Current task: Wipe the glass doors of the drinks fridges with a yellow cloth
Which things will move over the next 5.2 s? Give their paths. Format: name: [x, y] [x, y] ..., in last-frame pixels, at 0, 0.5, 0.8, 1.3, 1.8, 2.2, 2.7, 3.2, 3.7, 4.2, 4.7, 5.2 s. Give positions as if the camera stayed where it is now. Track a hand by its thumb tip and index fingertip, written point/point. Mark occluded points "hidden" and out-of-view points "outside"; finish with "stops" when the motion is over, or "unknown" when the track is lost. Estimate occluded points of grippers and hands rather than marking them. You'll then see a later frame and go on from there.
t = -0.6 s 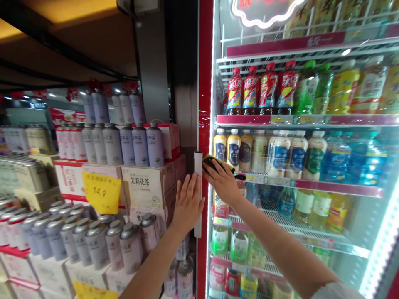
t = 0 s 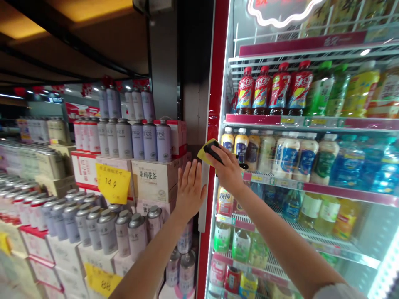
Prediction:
yellow and black cleaning cloth: [212, 153] [212, 176] [210, 204] [210, 226] [217, 162] [238, 161] [222, 179] [240, 176] [252, 168] [264, 165] [282, 167] [296, 168]
left hand: [205, 184]/[200, 165] [196, 196]/[202, 178] [193, 227]/[202, 206] [194, 253]/[202, 229] [202, 183]/[206, 161] [211, 192]/[210, 172] [209, 190]/[207, 172] [217, 185]/[215, 168] [229, 181]/[230, 164] [243, 174]/[244, 156] [254, 176]/[255, 159] unknown
right hand: [216, 163]/[204, 155] [214, 189]/[203, 186] [212, 217]/[202, 214] [209, 241]/[200, 236] [218, 173]/[206, 167] [236, 175]/[228, 163] [219, 191]/[211, 184] [236, 187]/[228, 175] [248, 181]/[241, 168] [260, 179]/[254, 165] [275, 181]/[272, 166] [288, 181]/[285, 166]

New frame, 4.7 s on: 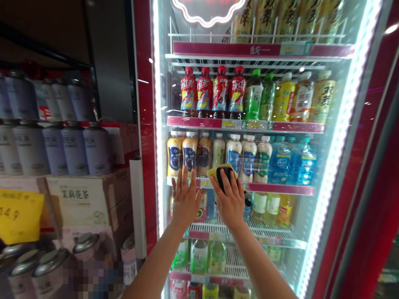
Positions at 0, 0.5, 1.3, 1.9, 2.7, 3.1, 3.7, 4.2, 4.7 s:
yellow and black cleaning cloth: [224, 177] [235, 176] [267, 190] [277, 183] [320, 198] [336, 190] [340, 212] [333, 225] [321, 218]
right hand: [219, 191]/[211, 177] [231, 191]/[223, 176] [261, 201]/[260, 186] [274, 197]/[270, 183] [310, 207]/[316, 192] [323, 201]/[331, 186] [335, 224]/[339, 208] [325, 235]/[330, 220] [318, 229]/[312, 214]

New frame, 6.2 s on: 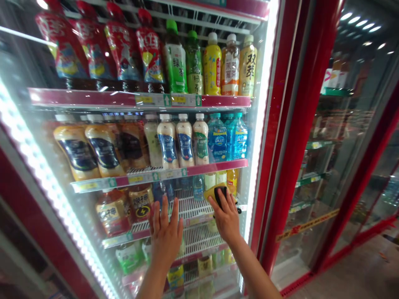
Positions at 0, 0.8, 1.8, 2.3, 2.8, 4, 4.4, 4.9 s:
yellow and black cleaning cloth: [218, 195] [185, 191] [150, 205] [135, 207] [119, 206] [109, 223] [76, 257] [79, 256]
left hand: [180, 217]/[176, 202] [150, 227]/[141, 211] [107, 248]/[93, 230] [97, 256]/[86, 236] [96, 258]/[83, 240] [60, 294]/[38, 274] outside/[10, 296] outside/[11, 297]
right hand: [218, 207]/[207, 196] [181, 209]/[170, 196] [151, 223]/[128, 214] [134, 227]/[108, 216] [117, 228]/[91, 216] [107, 247]/[75, 246] [82, 272]/[50, 276] [73, 278]/[46, 278]

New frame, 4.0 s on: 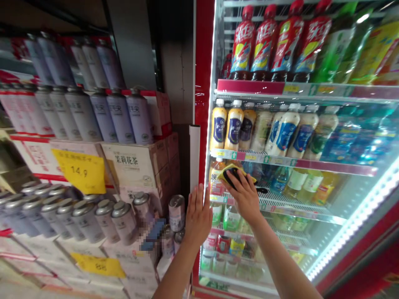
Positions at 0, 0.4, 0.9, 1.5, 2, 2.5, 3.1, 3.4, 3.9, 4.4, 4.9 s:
yellow and black cleaning cloth: [233, 176] [210, 190] [210, 190] [207, 206] [209, 206] [224, 207] [245, 203] [277, 195] [294, 195] [312, 191] [339, 193]
left hand: [208, 208]/[207, 190] [198, 212]/[196, 196] [197, 213]/[195, 197] [193, 224]/[194, 205] [196, 223]/[196, 206] [200, 221]/[201, 205] [224, 213]/[227, 196] [235, 209]/[238, 192] [249, 208]/[254, 191] [264, 209]/[271, 192] [280, 209]/[290, 192]
right hand: [230, 192]/[216, 183] [213, 201]/[201, 195] [208, 202]/[198, 195] [203, 218]/[195, 213] [205, 216]/[196, 210] [223, 216]/[213, 206] [242, 215]/[233, 202] [269, 207]/[269, 194] [283, 203]/[284, 190] [302, 203]/[306, 191] [325, 204]/[336, 191]

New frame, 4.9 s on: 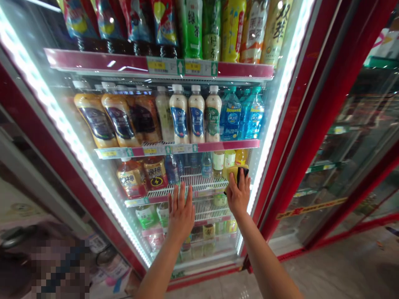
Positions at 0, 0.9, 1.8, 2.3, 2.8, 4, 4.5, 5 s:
yellow and black cleaning cloth: [238, 175] [257, 172] [266, 176] [260, 189] [255, 191] [210, 200] [194, 202] [185, 204]
left hand: [191, 204]/[191, 187] [224, 198]/[228, 182] [230, 205]/[235, 188] [220, 216]/[222, 200] [206, 221]/[210, 205] [179, 228]/[179, 210] [165, 230]/[164, 212] [153, 231]/[152, 213]
right hand: [231, 187]/[231, 176] [255, 184]/[248, 174] [262, 189]/[259, 179] [254, 201]/[255, 190] [249, 202]/[250, 192] [208, 213]/[199, 204] [190, 214]/[179, 205] [182, 217]/[170, 207]

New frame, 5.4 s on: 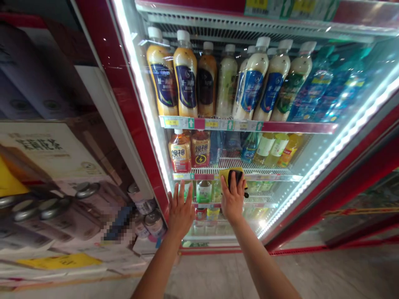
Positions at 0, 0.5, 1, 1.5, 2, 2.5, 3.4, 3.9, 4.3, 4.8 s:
yellow and black cleaning cloth: [233, 178] [220, 176] [203, 178] [184, 181] [173, 187] [174, 192] [204, 193] [230, 194] [232, 189] [258, 190]
left hand: [190, 203]/[191, 185] [179, 206]/[180, 188] [172, 216]/[172, 198] [160, 219]/[155, 203] [154, 223]/[151, 205] [150, 225]/[150, 207] [160, 226]/[157, 210] [192, 226]/[194, 209] [207, 223]/[210, 206] [219, 215]/[225, 199]
right hand: [226, 191]/[221, 178] [213, 190]/[205, 178] [200, 194]/[189, 182] [182, 195]/[170, 186] [169, 201]/[158, 193] [164, 208]/[156, 201] [200, 206]/[190, 198] [224, 206]/[216, 197] [229, 201]/[221, 194] [253, 201]/[250, 193]

